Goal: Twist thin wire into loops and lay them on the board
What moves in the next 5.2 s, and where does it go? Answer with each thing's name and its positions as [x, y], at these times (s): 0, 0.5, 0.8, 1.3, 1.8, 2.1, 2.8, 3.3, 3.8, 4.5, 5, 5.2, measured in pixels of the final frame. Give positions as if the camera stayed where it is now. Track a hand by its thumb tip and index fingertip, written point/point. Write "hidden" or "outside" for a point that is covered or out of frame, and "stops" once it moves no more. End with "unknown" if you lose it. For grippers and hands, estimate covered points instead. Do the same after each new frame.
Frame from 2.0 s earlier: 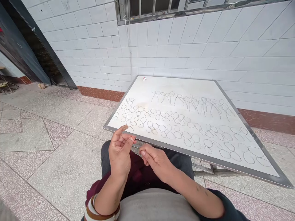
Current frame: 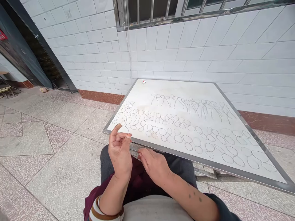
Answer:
thin looped wire: [135, 145] [142, 145] [143, 147] [144, 148] [142, 150] [143, 152] [142, 156] [142, 160] [143, 159] [145, 160] [149, 155] [150, 155]
left hand: [129, 134]/[120, 125] [143, 144]/[135, 126] [145, 145]/[136, 128] [143, 148]/[135, 130] [144, 148]/[135, 134] [144, 150]/[137, 135] [143, 157]/[142, 142] [144, 164]/[145, 146] [145, 162]/[146, 144] [145, 163]/[144, 144] [144, 167]/[142, 149] [144, 170]/[142, 152]
right hand: [142, 154]/[139, 156] [145, 144]/[143, 144] [146, 146]/[144, 145] [146, 146]/[144, 145] [143, 149]/[140, 147] [144, 150]/[143, 150] [143, 153]/[143, 154] [143, 157]/[143, 160] [146, 152]/[145, 155] [146, 154]/[147, 157] [153, 147]/[153, 149] [156, 145]/[156, 146]

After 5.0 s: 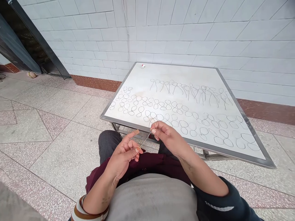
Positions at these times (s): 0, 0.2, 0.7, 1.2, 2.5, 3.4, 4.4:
thin looped wire: [147, 138] [148, 138] [152, 139] [155, 136] [147, 134] [142, 135] [141, 138]
left hand: [141, 147]/[139, 132] [141, 150]/[139, 135] [137, 134]/[133, 119] [149, 131]/[142, 115] [139, 126]/[128, 113] [126, 124]/[114, 112] [125, 125]/[113, 114]
right hand: [151, 130]/[151, 132] [154, 127]/[154, 129] [153, 130]/[153, 133] [149, 130]/[152, 125] [144, 136]/[141, 137] [143, 140]/[141, 140] [144, 142]/[137, 142]

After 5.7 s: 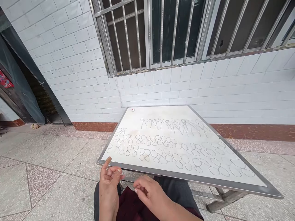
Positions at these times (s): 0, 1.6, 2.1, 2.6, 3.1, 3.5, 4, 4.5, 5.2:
thin looped wire: [128, 180] [140, 123] stops
thin looped wire: [124, 131] [124, 131] [124, 131] [127, 129] [114, 145] [119, 159] [125, 169] [128, 172] [129, 171]
right hand: [138, 190]/[134, 191] [137, 125]/[138, 125] [126, 131]/[126, 130] [129, 129]/[129, 130] [119, 146]/[116, 147] [124, 161]/[120, 161] [129, 166]/[126, 164] [129, 170]/[130, 173] [133, 167]/[132, 170]

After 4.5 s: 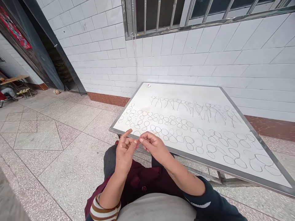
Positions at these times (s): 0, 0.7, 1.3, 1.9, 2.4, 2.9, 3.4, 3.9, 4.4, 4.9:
thin looped wire: [139, 141] [140, 141] [143, 140] [141, 142] [144, 148] [144, 149] [139, 148] [141, 154] [144, 152] [141, 151]
left hand: [136, 141]/[132, 131] [137, 140]/[133, 131] [142, 140]/[137, 132] [135, 144]/[135, 134] [135, 151]/[137, 136] [132, 153]/[141, 140] [134, 151]/[140, 136] [132, 156]/[143, 144] [132, 155]/[144, 144] [137, 151]/[148, 138]
right hand: [140, 139]/[140, 142] [143, 138]/[141, 140] [146, 138]/[145, 141] [151, 142]/[146, 141] [155, 149]/[149, 146] [160, 150]/[152, 151] [147, 150]/[141, 150] [151, 154]/[143, 154] [158, 152]/[151, 153] [146, 154]/[143, 154]

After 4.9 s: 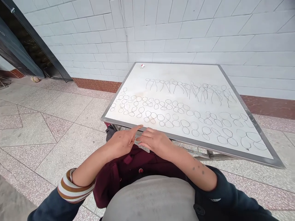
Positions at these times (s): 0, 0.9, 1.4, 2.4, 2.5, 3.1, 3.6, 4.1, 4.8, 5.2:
thin looped wire: [136, 140] [143, 130] [141, 132] [138, 132] [137, 131] [136, 135] [136, 136] [136, 135] [134, 136] [134, 138]
left hand: [131, 141]/[143, 126] [142, 127]/[135, 117] [139, 128]/[130, 116] [138, 129]/[132, 120] [137, 129]/[131, 120] [129, 126]/[122, 118] [129, 127]/[122, 119] [129, 127]/[122, 119] [124, 126]/[118, 119] [123, 128]/[117, 120]
right hand: [141, 144]/[139, 143] [144, 132]/[142, 133] [143, 137]/[141, 136] [143, 137]/[138, 137] [142, 137]/[138, 137] [146, 138]/[142, 140] [147, 139]/[142, 139] [148, 140]/[142, 138] [147, 140]/[143, 141] [146, 144]/[143, 148]

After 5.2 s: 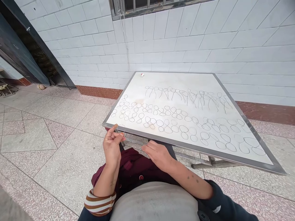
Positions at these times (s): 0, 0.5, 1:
thin looped wire: [133, 142] [134, 140] [135, 135]
left hand: [123, 132]/[117, 125] [125, 132]/[120, 126] [128, 127]/[123, 120]
right hand: [145, 149]/[142, 152] [144, 146]/[140, 146] [144, 138]/[140, 140]

